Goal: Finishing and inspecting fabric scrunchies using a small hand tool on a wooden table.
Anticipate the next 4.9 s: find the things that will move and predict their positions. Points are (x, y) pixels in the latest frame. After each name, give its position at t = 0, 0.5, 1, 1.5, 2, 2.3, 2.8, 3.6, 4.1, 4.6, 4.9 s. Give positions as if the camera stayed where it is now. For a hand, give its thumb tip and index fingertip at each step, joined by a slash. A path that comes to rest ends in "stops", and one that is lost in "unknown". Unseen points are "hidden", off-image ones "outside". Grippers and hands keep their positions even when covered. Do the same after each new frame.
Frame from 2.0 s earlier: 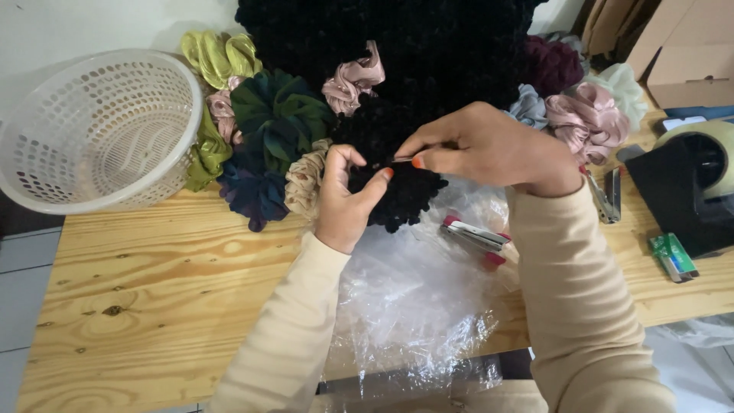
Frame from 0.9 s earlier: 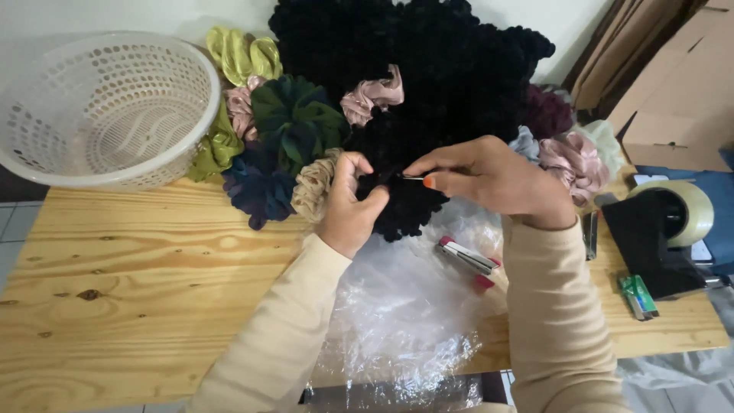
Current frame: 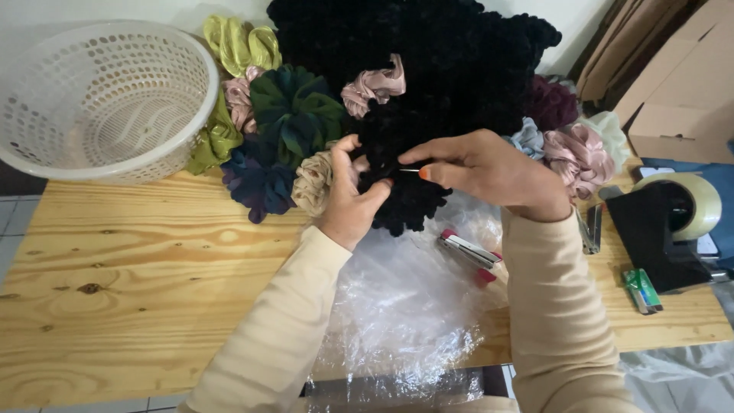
black ruffled scrunchie: (404, 170) (414, 147) (400, 168) (399, 157) (421, 136) (412, 147) (406, 149) stops
small metal hand tool: (414, 171) (441, 133) (415, 169) (423, 148) (479, 107) (440, 139) (433, 138) (443, 133) (440, 128) (432, 139) (434, 142)
left hand: (387, 180)/(365, 140) (389, 156)/(384, 112) (389, 138)/(372, 139) (391, 153)/(370, 139) (394, 140)/(398, 122) (397, 127)/(386, 144) (406, 144)/(390, 129) (392, 144)/(378, 129) (387, 157)/(388, 125) (390, 155)/(387, 133) (386, 159)/(385, 130)
right hand: (425, 174)/(401, 159) (454, 135)/(429, 112) (426, 165)/(395, 154) (438, 150)/(412, 147) (498, 110)/(463, 100) (455, 138)/(422, 135) (452, 137)/(418, 129) (459, 132)/(432, 125) (455, 135)/(426, 116) (448, 139)/(417, 134) (446, 138)/(413, 134)

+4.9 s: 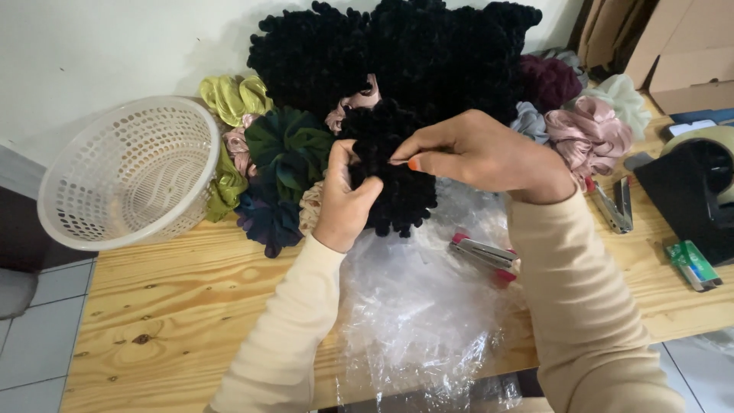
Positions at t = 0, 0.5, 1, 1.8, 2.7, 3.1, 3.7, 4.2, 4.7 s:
small metal hand tool: (404, 161) (413, 142) (406, 165) (407, 158) (395, 159) (390, 163) (398, 161) (401, 163) (399, 175)
left hand: (373, 180)/(364, 154) (373, 184)/(375, 168) (374, 168)/(368, 182) (369, 179)/(360, 162) (384, 176)/(369, 166) (373, 182)/(363, 166) (374, 189)/(366, 171) (370, 187)/(366, 167) (361, 190)/(365, 173)
right hand: (414, 155)/(383, 156) (428, 145)/(399, 139) (417, 164)/(391, 166) (419, 155)/(395, 153) (402, 158)/(385, 156) (399, 164)/(381, 160) (409, 161)/(383, 157) (409, 162)/(387, 158) (412, 176)/(384, 162)

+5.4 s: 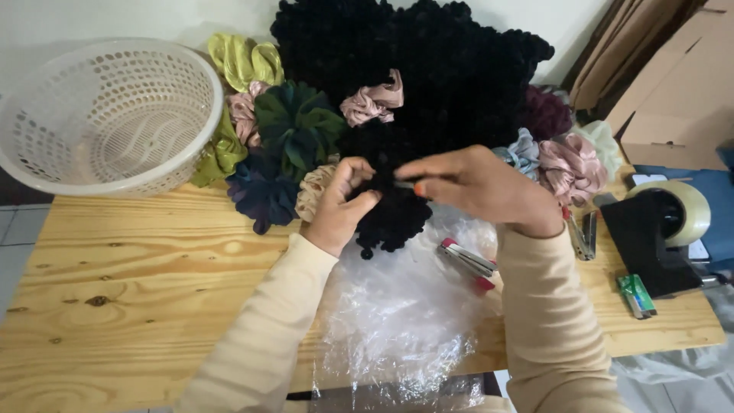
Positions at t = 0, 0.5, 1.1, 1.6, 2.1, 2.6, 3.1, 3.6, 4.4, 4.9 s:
small metal hand tool: (407, 185) (406, 184) (409, 171) (404, 182) (411, 174) (420, 172) (415, 186) (410, 184) (413, 177) (407, 190)
left hand: (380, 194)/(373, 170) (371, 191)/(377, 170) (384, 195)/(380, 187) (381, 187)/(391, 161) (380, 187)/(383, 170) (379, 191)/(367, 178) (374, 196)/(358, 178) (384, 199)/(365, 174) (379, 198)/(364, 176) (378, 190)/(359, 176)
right hand: (419, 192)/(395, 178) (421, 186)/(392, 164) (422, 168)/(398, 167) (417, 183)/(395, 175) (426, 177)/(402, 175) (434, 176)/(409, 164) (428, 185)/(402, 182) (422, 184)/(400, 186) (429, 180)/(399, 171) (421, 190)/(392, 185)

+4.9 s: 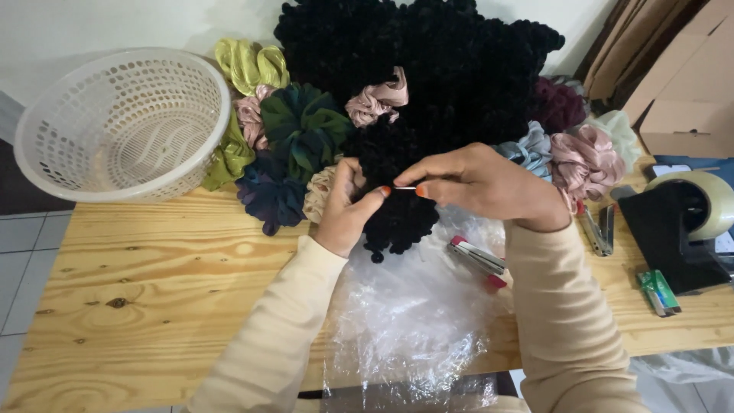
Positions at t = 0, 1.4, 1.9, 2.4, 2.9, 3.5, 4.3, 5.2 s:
left hand: (383, 189)/(364, 175) (383, 193)/(366, 174) (388, 197)/(375, 179) (388, 197)/(376, 179) (388, 198)/(374, 180) (388, 196)/(375, 175) (399, 199)/(390, 175) (395, 195)/(387, 182)

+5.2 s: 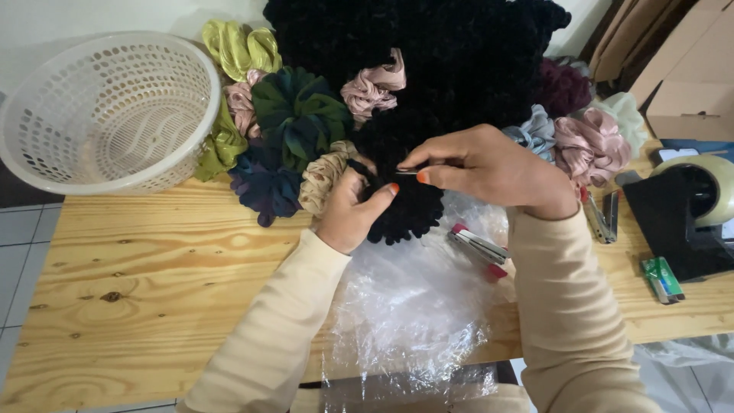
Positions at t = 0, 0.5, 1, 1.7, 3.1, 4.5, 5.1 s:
small metal hand tool: (411, 172) (424, 160) (439, 153) (420, 182) (427, 164) (414, 179) (418, 190)
left hand: (394, 185)/(386, 170) (388, 183)/(371, 171) (381, 182)/(361, 164) (385, 187)/(366, 165) (381, 187)/(355, 158) (395, 182)/(360, 128) (383, 174)/(366, 174)
right hand: (423, 170)/(394, 165) (433, 158)/(409, 153) (448, 147)/(424, 147) (434, 181)/(401, 173) (436, 163)/(406, 155) (431, 178)/(398, 166) (435, 189)/(395, 177)

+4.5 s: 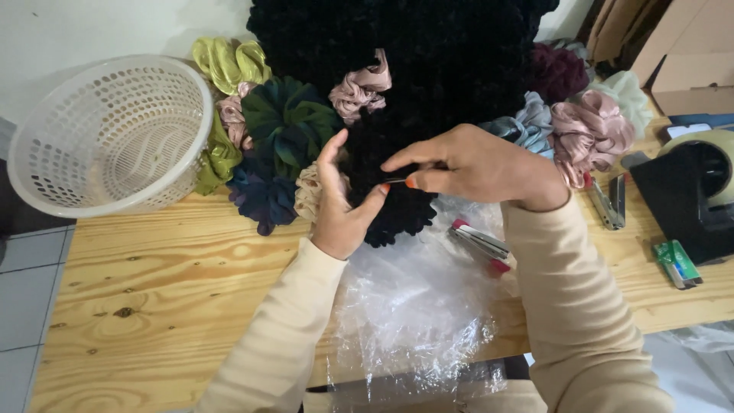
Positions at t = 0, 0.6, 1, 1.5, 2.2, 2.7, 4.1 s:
small metal hand tool: (399, 180) (404, 191) (400, 174) (414, 159) (397, 177) (409, 169) (394, 184)
left hand: (384, 184)/(343, 133) (373, 176)/(356, 177) (370, 187)/(351, 168) (375, 190)/(368, 159) (385, 182)/(362, 175) (380, 183)/(358, 171) (378, 174)/(361, 166)
right hand: (416, 178)/(382, 168) (420, 189)/(380, 179) (410, 168)/(386, 173) (428, 156)/(399, 152) (410, 173)/(387, 176) (420, 164)/(395, 165) (407, 182)/(379, 179)

